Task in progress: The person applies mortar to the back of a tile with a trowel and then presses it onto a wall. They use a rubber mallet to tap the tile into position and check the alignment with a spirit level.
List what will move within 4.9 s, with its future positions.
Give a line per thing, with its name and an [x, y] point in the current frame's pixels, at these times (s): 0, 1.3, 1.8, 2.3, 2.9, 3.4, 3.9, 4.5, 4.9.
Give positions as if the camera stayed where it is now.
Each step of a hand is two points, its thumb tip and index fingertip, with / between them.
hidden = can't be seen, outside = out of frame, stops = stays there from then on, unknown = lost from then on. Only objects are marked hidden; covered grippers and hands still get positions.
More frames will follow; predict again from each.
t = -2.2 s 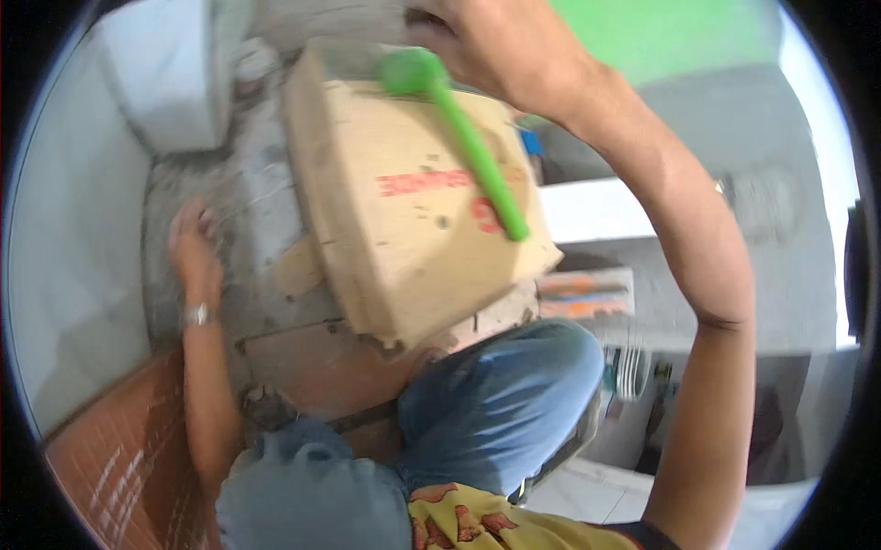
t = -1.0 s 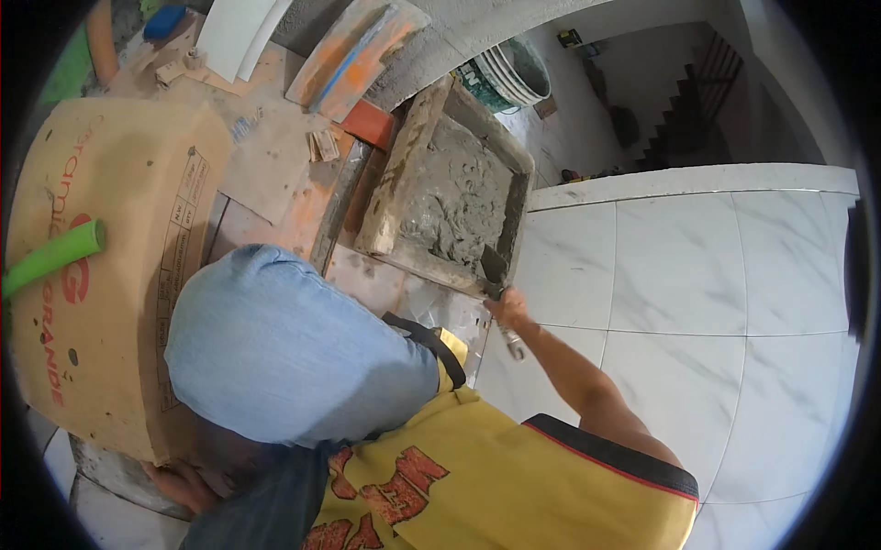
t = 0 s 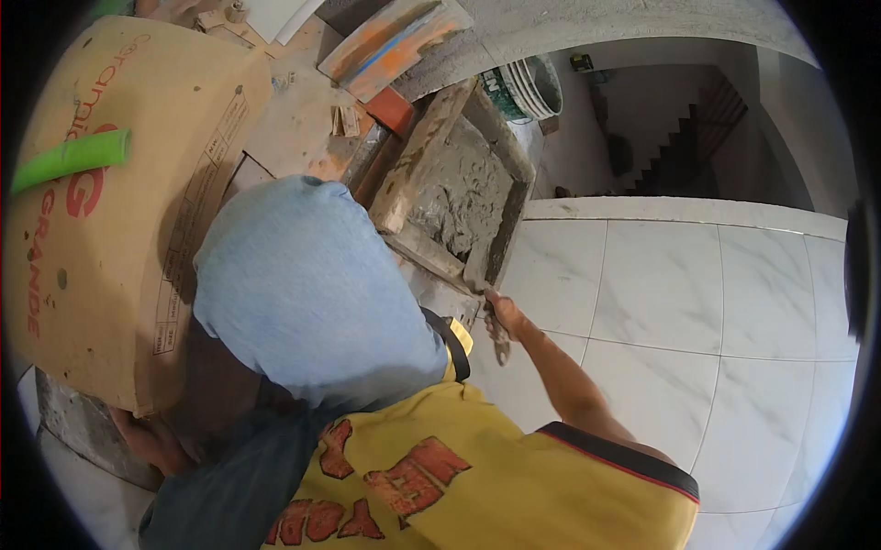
metal trowel: [493, 316] [42, 367] [69, 385] [52, 357] [62, 381] hidden [486, 238] [467, 321] [484, 268]
left hand: [134, 397]/[122, 387] [187, 428]/[181, 417] [187, 430]/[182, 420] [186, 429]/[181, 417] [181, 425]/[178, 412] [179, 430]/[178, 421] [117, 457]/[117, 449] [116, 458]/[106, 448] [118, 467]/[113, 451]
right hand: [490, 289]/[489, 310] [59, 370]/[53, 353] [80, 381]/[68, 363] [74, 367]/[65, 342] [90, 386]/[83, 365] unknown

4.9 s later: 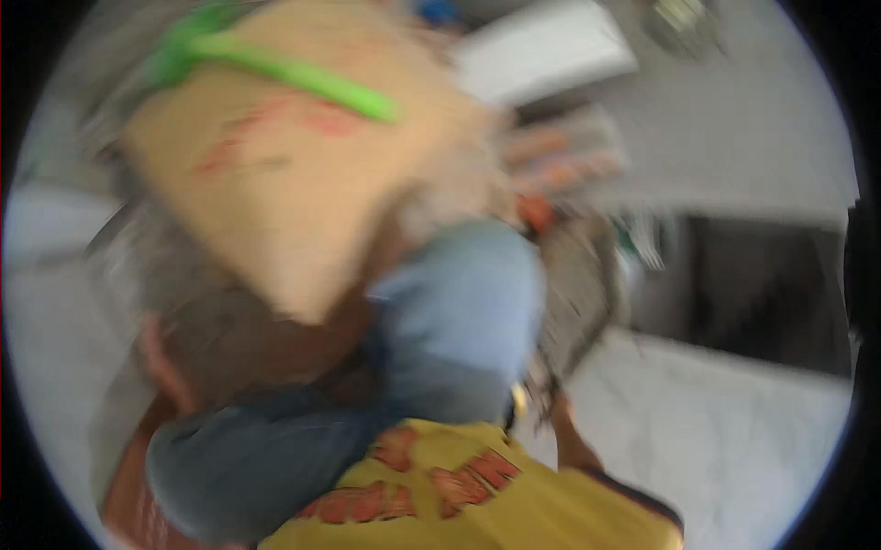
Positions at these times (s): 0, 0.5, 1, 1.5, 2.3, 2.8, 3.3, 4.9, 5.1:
white cut tile: [58, 227] [58, 227] [48, 210] [58, 226] [60, 236] [62, 235] [58, 228] [63, 231] [65, 229]
small tan tile shim: hidden [153, 251] [130, 219] [135, 196] [136, 195] [137, 193] [137, 192] [126, 208] [127, 206]
left hand: [149, 329]/[153, 315] [146, 264]/[147, 255] [125, 232]/[131, 232] [131, 204]/[132, 204] [137, 206]/[135, 200] [139, 206]/[136, 197] [141, 202]/[137, 195] [109, 234]/[107, 218] [110, 237]/[109, 226]
right hand: [546, 365]/[549, 371] [511, 56]/[518, 60] unknown

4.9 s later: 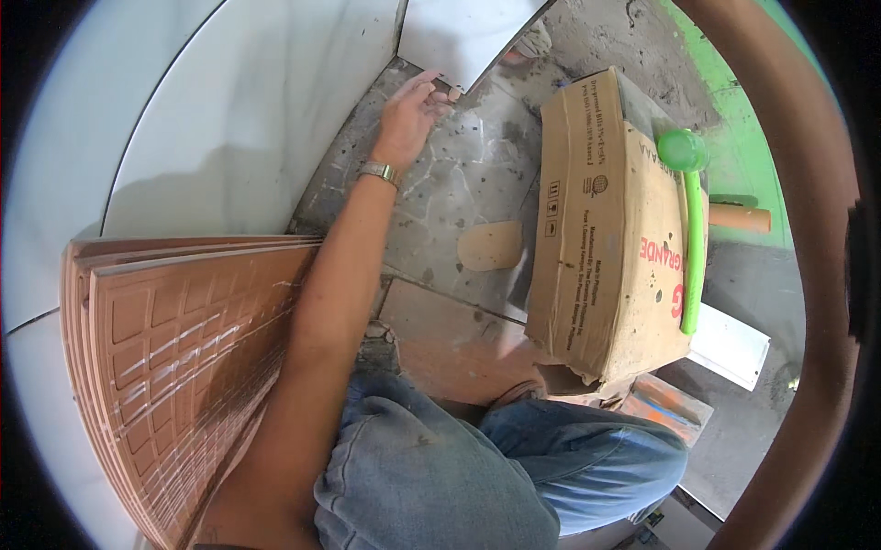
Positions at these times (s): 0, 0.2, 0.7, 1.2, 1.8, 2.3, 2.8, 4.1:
white cut tile: [461, 30] [461, 32] [462, 32] [468, 30] [468, 33] [466, 30] outside outside
left hand: [429, 87]/[435, 74] [418, 86]/[422, 79] [413, 71]/[411, 68] [413, 82]/[407, 84] [404, 74]/[404, 77] [403, 73]/[397, 77] [420, 76]/[404, 61] [412, 84]/[409, 71]

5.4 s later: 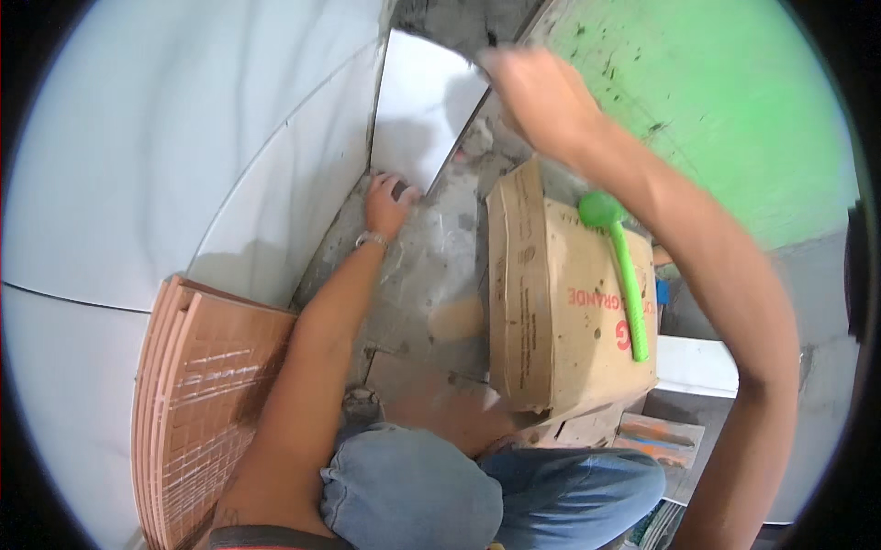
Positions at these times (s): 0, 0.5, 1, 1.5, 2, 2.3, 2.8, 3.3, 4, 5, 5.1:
green rubber mallet: [624, 261] [620, 259] [496, 253] [445, 215] [453, 214] [456, 205] [481, 201] [494, 169] [515, 146] [503, 140] [504, 149]
left hand: [418, 191]/[409, 179] [448, 132]/[379, 107] [436, 111]/[412, 130] [443, 115]/[418, 129] [448, 117]/[401, 126] [451, 118]/[406, 125] [451, 117]/[412, 126] [433, 109]/[408, 131] [417, 136]/[424, 141] [443, 138]/[432, 127] [449, 135]/[441, 125]
right hand: [516, 95]/[517, 91] [620, 296]/[631, 282] [546, 272]/[547, 257] [471, 221]/[473, 212] [478, 227]/[484, 216] [478, 220]/[482, 207] [506, 216]/[512, 200] [529, 185]/[534, 170] [548, 169]/[561, 150] [532, 161]/[549, 145] [532, 166]/[549, 149]

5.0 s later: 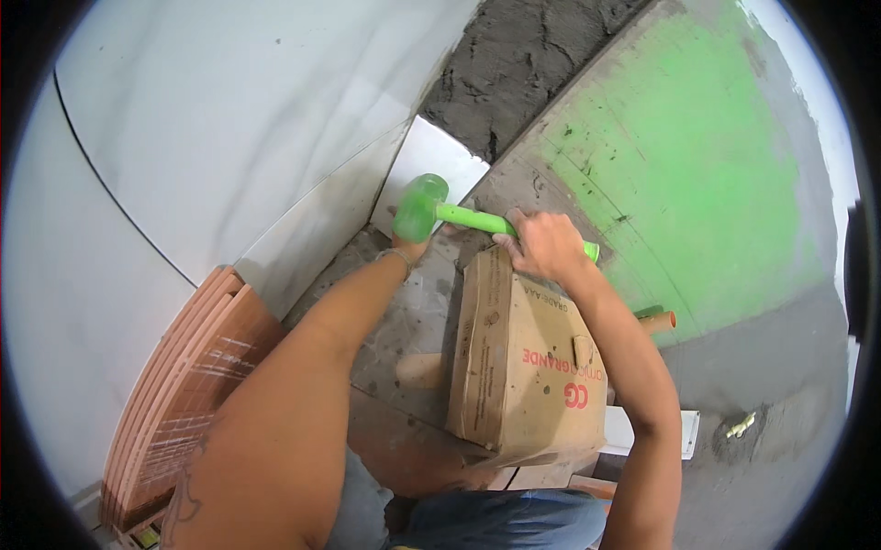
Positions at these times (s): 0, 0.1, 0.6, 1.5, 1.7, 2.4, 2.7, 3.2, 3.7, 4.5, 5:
green rubber mallet: [482, 220] [482, 227] [542, 206] [573, 231] [579, 237] [532, 213] [530, 210] [537, 208] [506, 283] [465, 250] [484, 231]
left hand: [433, 210]/[426, 198] [439, 208]/[433, 198] [453, 198]/[397, 203] [466, 168]/[459, 135] [475, 171]/[481, 150] [462, 188]/[433, 180] [466, 189]/[427, 174] [469, 192]/[433, 178] [469, 183]/[431, 187] [470, 192]/[440, 192] [433, 211]/[425, 206]
right hand: [503, 240]/[519, 228] [502, 244]/[518, 231] [544, 225]/[540, 235] [573, 243]/[560, 247] [579, 249]/[566, 251] [529, 212]/[530, 234] [526, 206]/[525, 226] [528, 208]/[531, 233] [529, 300]/[536, 280] [478, 269]/[486, 254] [512, 254]/[527, 245]

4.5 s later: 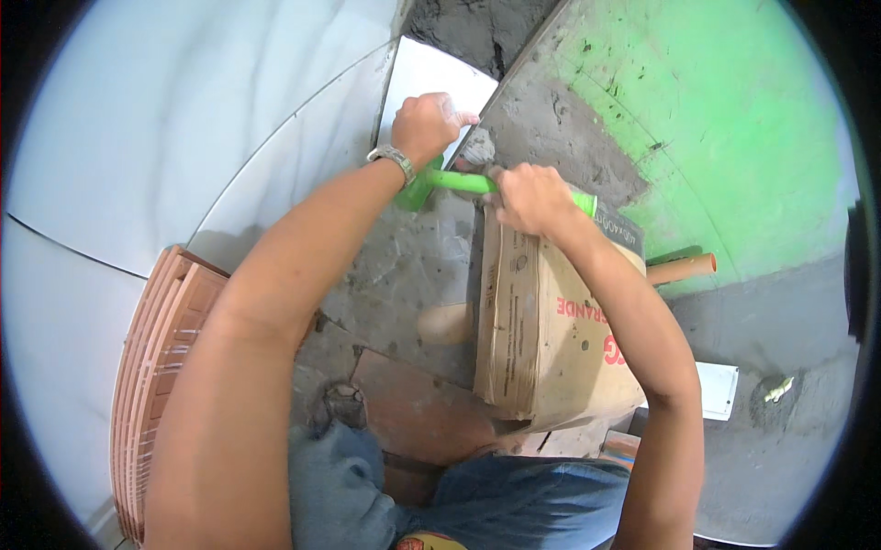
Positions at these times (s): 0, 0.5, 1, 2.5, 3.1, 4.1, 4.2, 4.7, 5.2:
green rubber mallet: [479, 184] [498, 159] [483, 151] [459, 206] [505, 160] [491, 155] [491, 159] [596, 213] [614, 236]
left hand: [477, 117]/[442, 121] [439, 145]/[429, 141] [433, 147]/[425, 136] [450, 136]/[414, 149] [422, 162]/[407, 169] [428, 158]/[421, 155] [431, 156]/[422, 156] [463, 129]/[432, 137] [466, 42]/[438, 69]
right hand: [496, 204]/[504, 187] [534, 183]/[552, 172] [508, 166]/[527, 152] [475, 220]/[483, 211] [522, 181]/[540, 172] [515, 172]/[535, 163] [516, 172]/[535, 162] [613, 242]/[626, 235] [628, 260]/[638, 248]

